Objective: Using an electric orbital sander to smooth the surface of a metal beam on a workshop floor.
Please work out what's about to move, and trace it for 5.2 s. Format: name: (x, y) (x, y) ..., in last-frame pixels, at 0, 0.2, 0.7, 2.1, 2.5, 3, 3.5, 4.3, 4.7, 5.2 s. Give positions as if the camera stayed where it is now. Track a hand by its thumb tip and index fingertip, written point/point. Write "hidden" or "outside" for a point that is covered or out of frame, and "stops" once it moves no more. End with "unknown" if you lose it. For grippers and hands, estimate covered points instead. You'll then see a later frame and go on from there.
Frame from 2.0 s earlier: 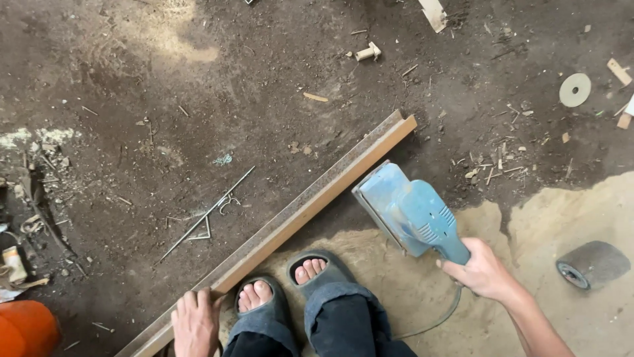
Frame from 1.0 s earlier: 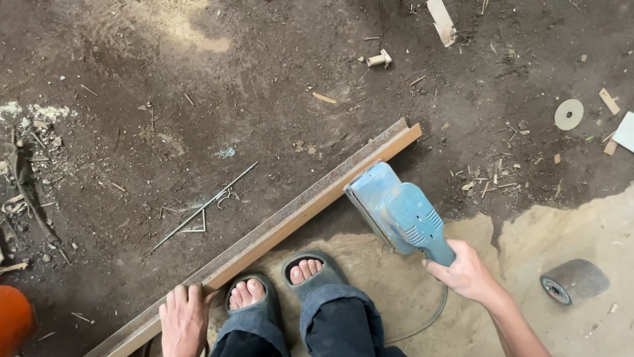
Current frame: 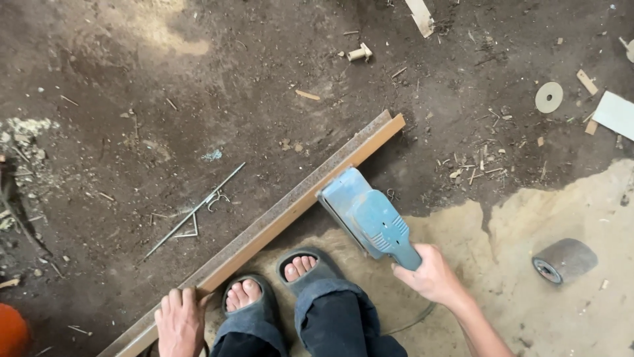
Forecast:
blue electric orbital sander: (368, 215) (365, 219) (361, 226) (395, 149) (411, 133) (395, 163) (392, 186) (410, 141) (387, 177) (395, 184)
left hand: (210, 301)/(193, 299) (210, 300)/(193, 299) (212, 299)/(195, 299) (208, 297)/(194, 295) (208, 297)/(193, 291) (208, 297)/(194, 291) stops
right hand: (393, 266)/(414, 269) (389, 270)/(409, 273) (387, 276)/(404, 280) (399, 189)/(397, 188) (404, 175)/(399, 169) (388, 202)/(390, 203) (391, 227)/(391, 230) (401, 179)/(397, 181) (383, 219)/(379, 218) (390, 227)/(393, 231)

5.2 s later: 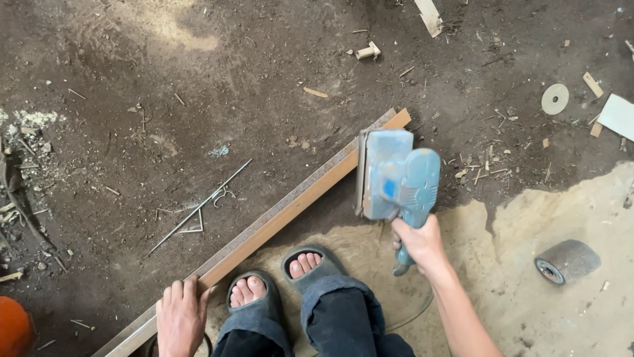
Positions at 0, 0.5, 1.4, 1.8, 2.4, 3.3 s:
blue electric orbital sander: (401, 182) (436, 125) (311, 183) (273, 207) (296, 205) (226, 257)
long rusty metal beam: (198, 279) (199, 278) (196, 278) (194, 282) (194, 283) (158, 316)
left hand: (211, 293)/(195, 281) (212, 293)/(195, 279) (208, 288)/(192, 273) (212, 286)/(193, 277) (211, 285)/(194, 273) (179, 336)/(161, 313)
right hand: (395, 225)/(399, 229) (424, 160)/(421, 162) (328, 229)/(345, 234) (274, 247)/(308, 252) (311, 214)/(322, 242) (227, 268)/(256, 287)

